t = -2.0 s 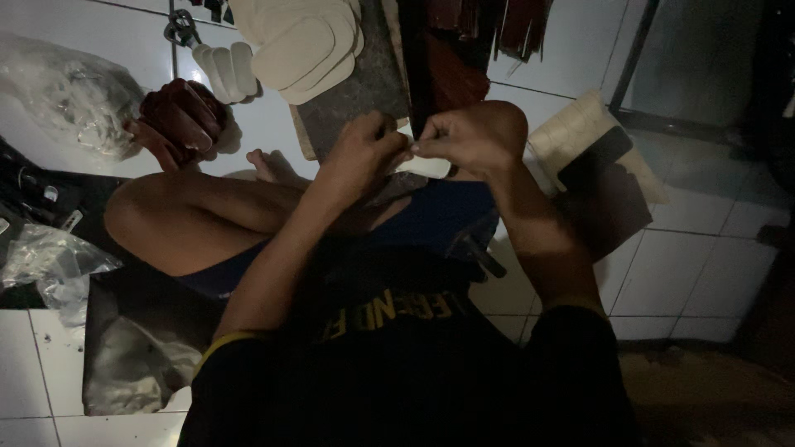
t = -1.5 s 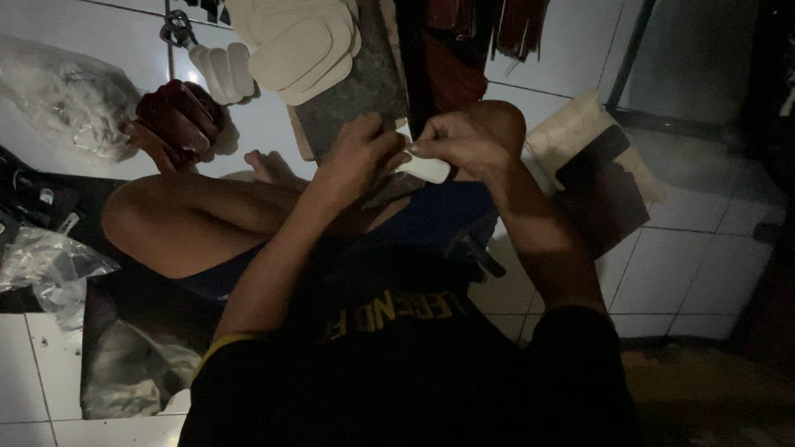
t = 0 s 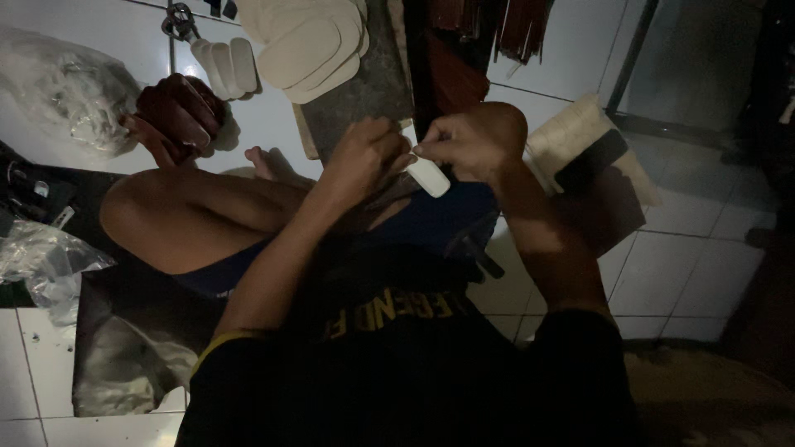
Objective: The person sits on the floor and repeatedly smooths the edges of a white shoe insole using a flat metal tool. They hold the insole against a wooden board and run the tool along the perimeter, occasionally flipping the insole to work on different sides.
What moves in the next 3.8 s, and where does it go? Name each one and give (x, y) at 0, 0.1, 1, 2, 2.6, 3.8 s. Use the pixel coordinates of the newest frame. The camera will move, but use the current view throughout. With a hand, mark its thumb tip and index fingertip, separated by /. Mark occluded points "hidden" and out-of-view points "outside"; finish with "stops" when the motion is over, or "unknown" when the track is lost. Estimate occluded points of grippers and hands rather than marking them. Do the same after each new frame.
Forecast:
small white oval insole: (427, 175) (428, 174) (424, 179) (414, 181) (411, 181) (406, 181)

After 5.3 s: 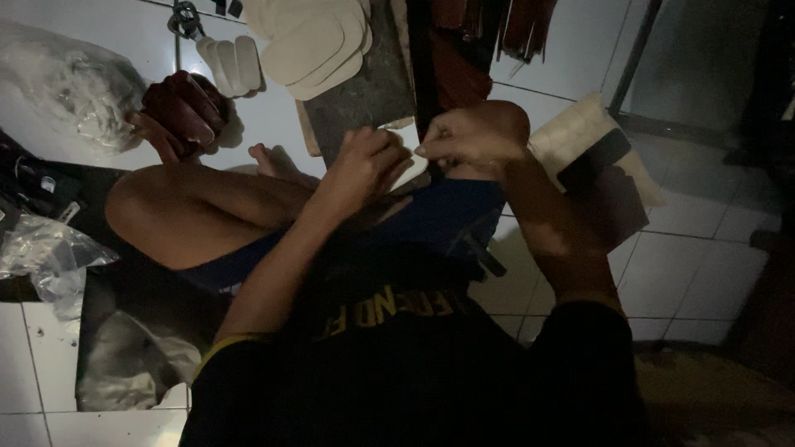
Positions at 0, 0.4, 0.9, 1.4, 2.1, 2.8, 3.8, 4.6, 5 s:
small white oval insole: (407, 173) (409, 175) (411, 175) (414, 157) (418, 149) (421, 153) (409, 149) stops
dark metal hammer-like tool: (484, 256) (484, 256) (484, 256) hidden hidden (495, 230) (441, 141) (444, 133) (459, 147)
left hand: (406, 167)/(407, 155) (406, 169)/(407, 159) (405, 172)/(411, 163) (400, 165)/(395, 158) (401, 174)/(412, 149) (412, 188)/(413, 166) (412, 183)/(403, 167) stops
right hand: (423, 153)/(433, 156) (429, 162)/(439, 151) (426, 160)/(442, 156) (420, 149)/(423, 142) (417, 147)/(421, 133) (480, 229)/(484, 222) (434, 160)/(437, 129) (438, 156)/(441, 139) (450, 157)/(441, 140)

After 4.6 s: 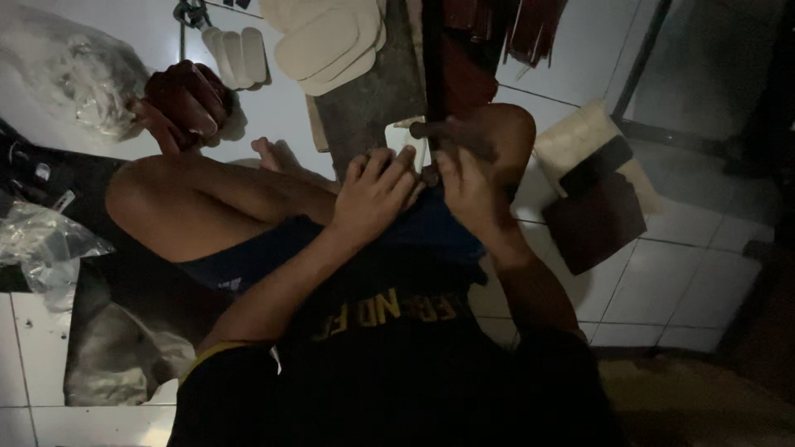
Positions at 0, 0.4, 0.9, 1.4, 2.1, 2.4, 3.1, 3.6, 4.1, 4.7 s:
small white oval insole: (416, 149) (413, 147) (412, 148) (405, 122) (409, 124) (411, 124) (384, 133) (221, 62) (201, 70) (201, 70)
dark metal hammer-like tool: (452, 137) (468, 152) (462, 166) (466, 167) (442, 186) (429, 179) (482, 230) hidden hidden hidden
left hand: (416, 182)/(409, 167) (413, 182)/(406, 170) (416, 182)/(407, 167) (408, 181)/(404, 134) (378, 167)/(407, 133) (375, 149)/(409, 128) (365, 180)/(372, 146) (223, 92)/(205, 74) (338, 89)/(320, 50) (317, 83)/(311, 25)
right hand: (443, 159)/(447, 142) (455, 161)/(447, 143) (446, 171)/(450, 151) (454, 179)/(462, 150) (428, 189)/(438, 156) (420, 183)/(417, 153) (479, 233)/(492, 218) (457, 211)/(464, 186) (448, 208)/(448, 185) (442, 208)/(448, 183)

